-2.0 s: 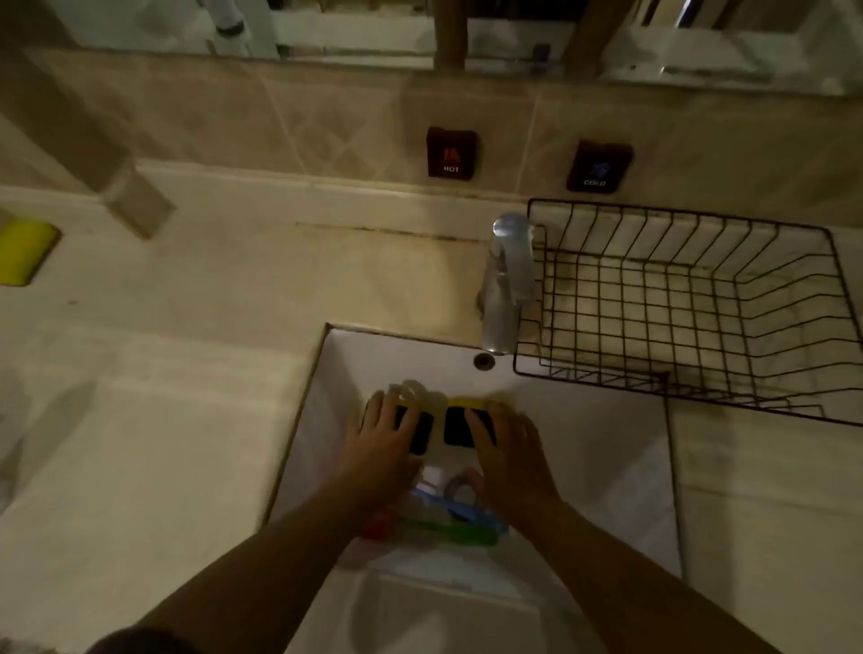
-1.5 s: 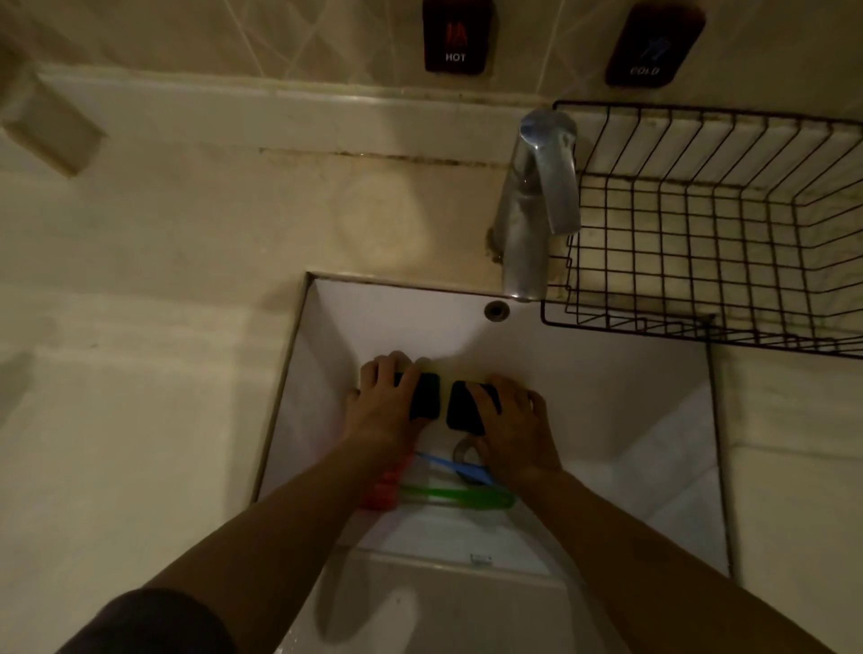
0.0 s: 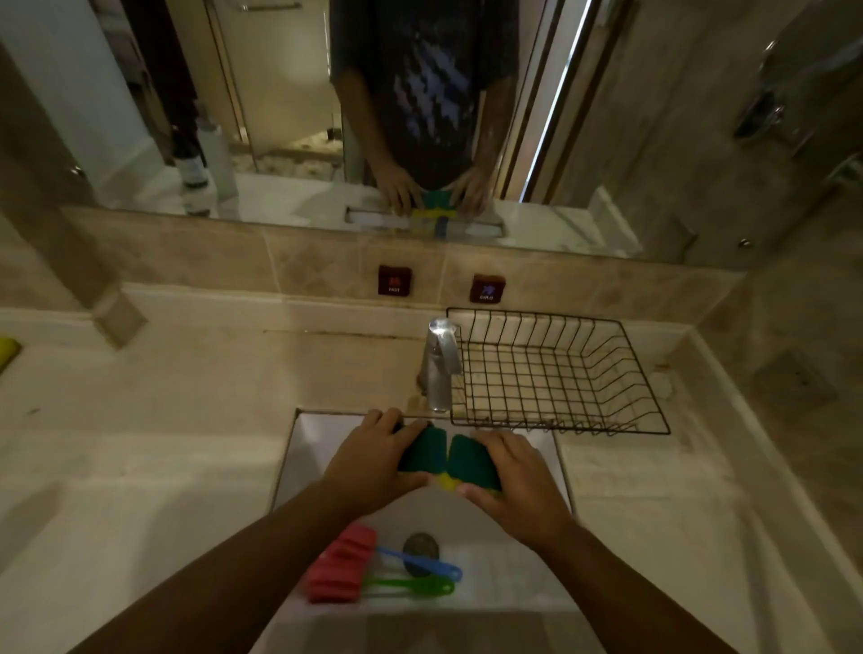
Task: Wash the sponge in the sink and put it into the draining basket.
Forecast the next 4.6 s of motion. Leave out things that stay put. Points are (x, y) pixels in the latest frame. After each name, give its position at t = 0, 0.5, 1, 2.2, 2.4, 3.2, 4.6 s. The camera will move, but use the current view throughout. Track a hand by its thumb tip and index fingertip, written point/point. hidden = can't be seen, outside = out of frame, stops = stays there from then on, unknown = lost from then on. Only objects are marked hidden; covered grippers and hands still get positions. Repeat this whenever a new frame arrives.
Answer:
green and yellow sponge: (421, 450) (434, 419) (497, 408) (499, 358) (498, 357) (497, 356) (489, 359)
green and yellow sponge: (473, 463) (493, 430) (553, 419) (537, 359) (534, 357) (530, 355) (540, 361)
left hand: (433, 478)/(424, 416) (452, 445)/(442, 385) (515, 429)/(504, 377) (508, 369)/(501, 335) (503, 366)/(501, 335) (495, 362)/(499, 335) (515, 399)/(519, 396)
right hand: (457, 487)/(469, 434) (474, 456)/(485, 392) (537, 438)/(541, 387) (528, 375)/(530, 350) (526, 373)/(528, 349) (523, 372)/(526, 346) (545, 406)/(543, 386)

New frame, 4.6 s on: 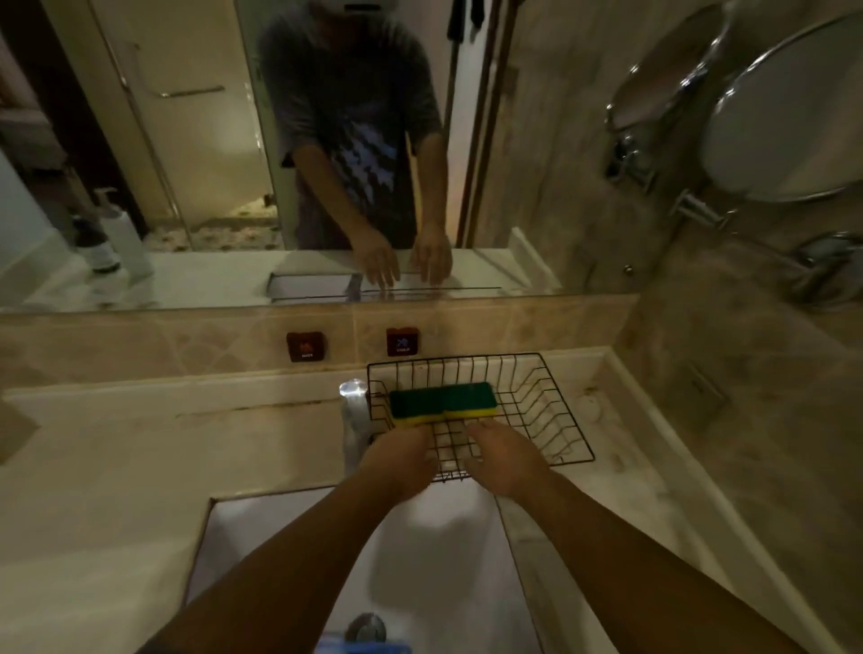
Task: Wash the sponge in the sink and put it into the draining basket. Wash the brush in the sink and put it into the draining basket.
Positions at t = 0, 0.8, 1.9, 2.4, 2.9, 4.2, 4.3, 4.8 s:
red sponge brush with blue handle: (330, 646) (330, 646) (330, 646) (325, 645) (323, 634) (340, 475) (339, 466) (389, 438)
red sponge brush with green handle: outside outside outside outside outside (319, 540) (321, 529) (373, 504)
left hand: (432, 450)/(436, 445) (369, 547)/(364, 510) outside/(331, 650) outside outside (383, 538)/(374, 531) (385, 525)/(386, 504) (433, 500)/(428, 489)
right hand: (462, 453)/(460, 431) (394, 552)/(402, 512) outside/(372, 632) outside/(358, 638) (353, 644)/(352, 637) (379, 484)/(387, 488) (382, 474)/(391, 479) (432, 449)/(442, 458)

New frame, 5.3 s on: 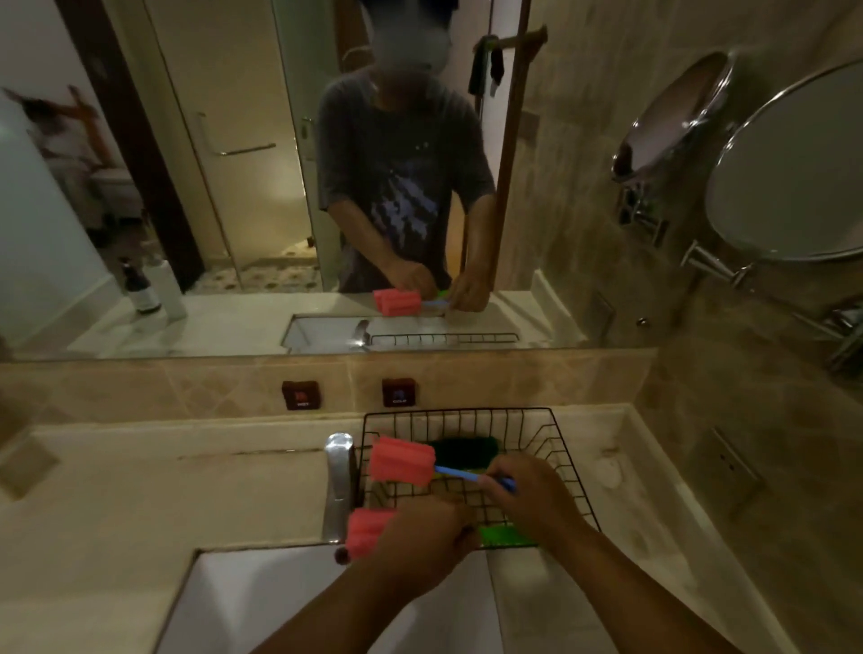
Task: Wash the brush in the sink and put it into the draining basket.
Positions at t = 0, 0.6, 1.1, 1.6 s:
red sponge brush with blue handle: (442, 471) (444, 471) (437, 493) (440, 494)
red sponge brush with green handle: (434, 534) (448, 514) (441, 526) (442, 532)
left hand: (478, 524)/(473, 526) (485, 500)/(486, 494) (477, 509)/(479, 500) (473, 519)/(475, 513)
right hand: (476, 479)/(485, 489) (470, 473)/(477, 481) (467, 491)/(469, 495) (464, 494)/(468, 495)

